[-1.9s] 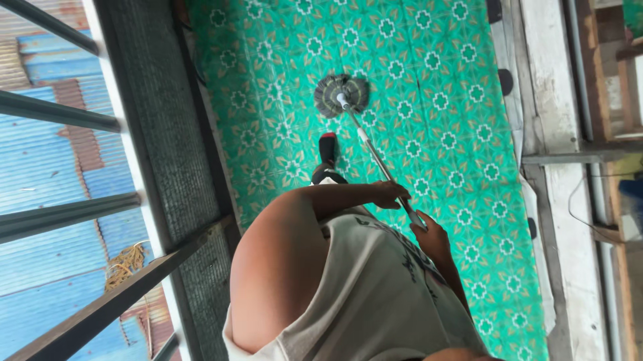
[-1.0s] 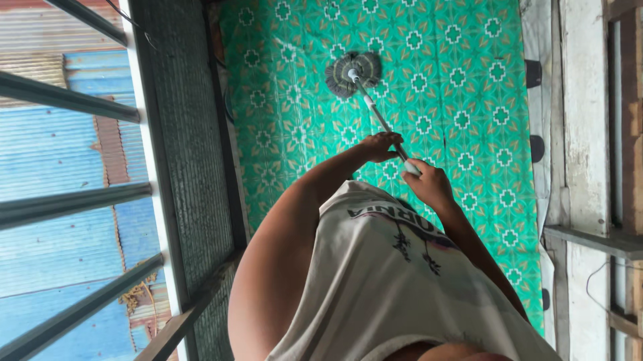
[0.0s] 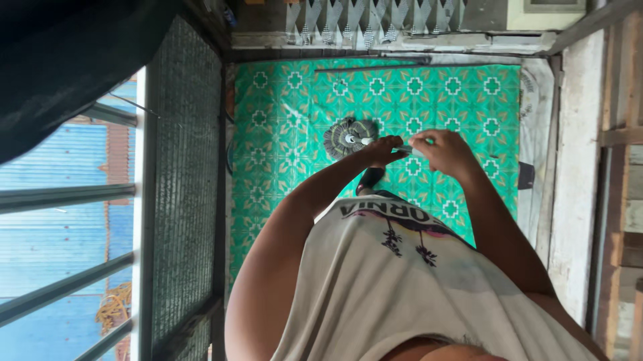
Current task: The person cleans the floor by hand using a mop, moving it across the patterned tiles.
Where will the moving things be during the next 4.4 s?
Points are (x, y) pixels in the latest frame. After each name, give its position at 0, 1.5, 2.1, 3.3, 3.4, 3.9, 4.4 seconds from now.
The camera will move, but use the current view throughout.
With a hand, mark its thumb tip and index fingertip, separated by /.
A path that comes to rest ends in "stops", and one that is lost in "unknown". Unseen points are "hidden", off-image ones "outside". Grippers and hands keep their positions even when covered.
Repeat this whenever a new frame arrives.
spin mop with round grey head and metal handle: (364, 141) (367, 202) (402, 267) (408, 159) (409, 148) (410, 135) (410, 151)
left hand: (407, 158)/(402, 146) (397, 258)/(394, 227) outside/(429, 338) (365, 234)/(365, 222) (363, 228)/(362, 216) (366, 201)/(363, 192) (372, 227)/(372, 217)
right hand: (412, 144)/(413, 143) (396, 279)/(403, 265) outside (436, 233)/(436, 211) (436, 222)/(437, 200) (441, 195)/(440, 180) (438, 225)/(438, 202)

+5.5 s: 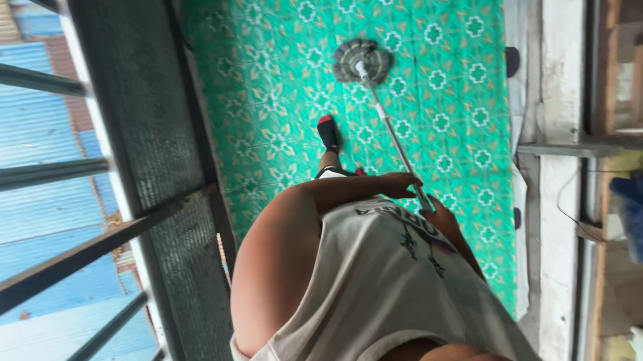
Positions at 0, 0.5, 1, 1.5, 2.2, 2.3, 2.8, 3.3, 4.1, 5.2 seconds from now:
spin mop with round grey head and metal handle: (381, 111) (388, 82) (363, 31) outside outside outside outside (373, 54) (402, 100) outside
left hand: (418, 196)/(426, 183) (406, 161)/(410, 153) (355, 99)/(357, 93) (323, 66)/(328, 62) (317, 21)/(321, 17) (318, 24)/(322, 20) (309, 74)/(313, 71) (375, 115)/(376, 111) (423, 154)/(425, 148) (343, 72)/(346, 68)
right hand: (418, 206)/(427, 186) (423, 178)/(424, 160) (396, 109)/(397, 89) (386, 70)/(391, 47) (387, 20)/outside (388, 20)/outside (385, 76)/(390, 51) (420, 133)/(421, 113) (444, 181)/(445, 169) (408, 63)/(410, 50)

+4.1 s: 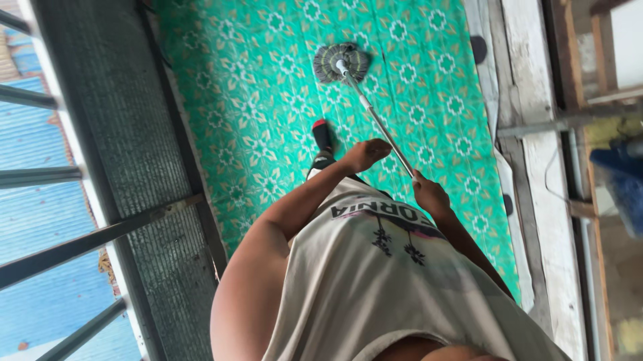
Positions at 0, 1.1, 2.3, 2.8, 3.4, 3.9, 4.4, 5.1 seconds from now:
spin mop with round grey head and metal handle: (365, 103) (321, 5) outside (336, 17) (361, 83) (377, 100) (372, 48) outside
left hand: (387, 154)/(389, 148) (301, 79)/(304, 75) (295, 48)/(298, 44) (306, 92)/(309, 90) (370, 146)/(372, 142) (402, 156)/(404, 155) (368, 110)/(371, 107) (339, 58)/(343, 59)
right hand: (414, 180)/(414, 168) (367, 67)/(369, 54) (374, 46)/(369, 29) (381, 98)/(382, 79) (396, 177)/(400, 166) (404, 200)/(413, 187) (406, 126)/(408, 119) (404, 48)/(406, 37)

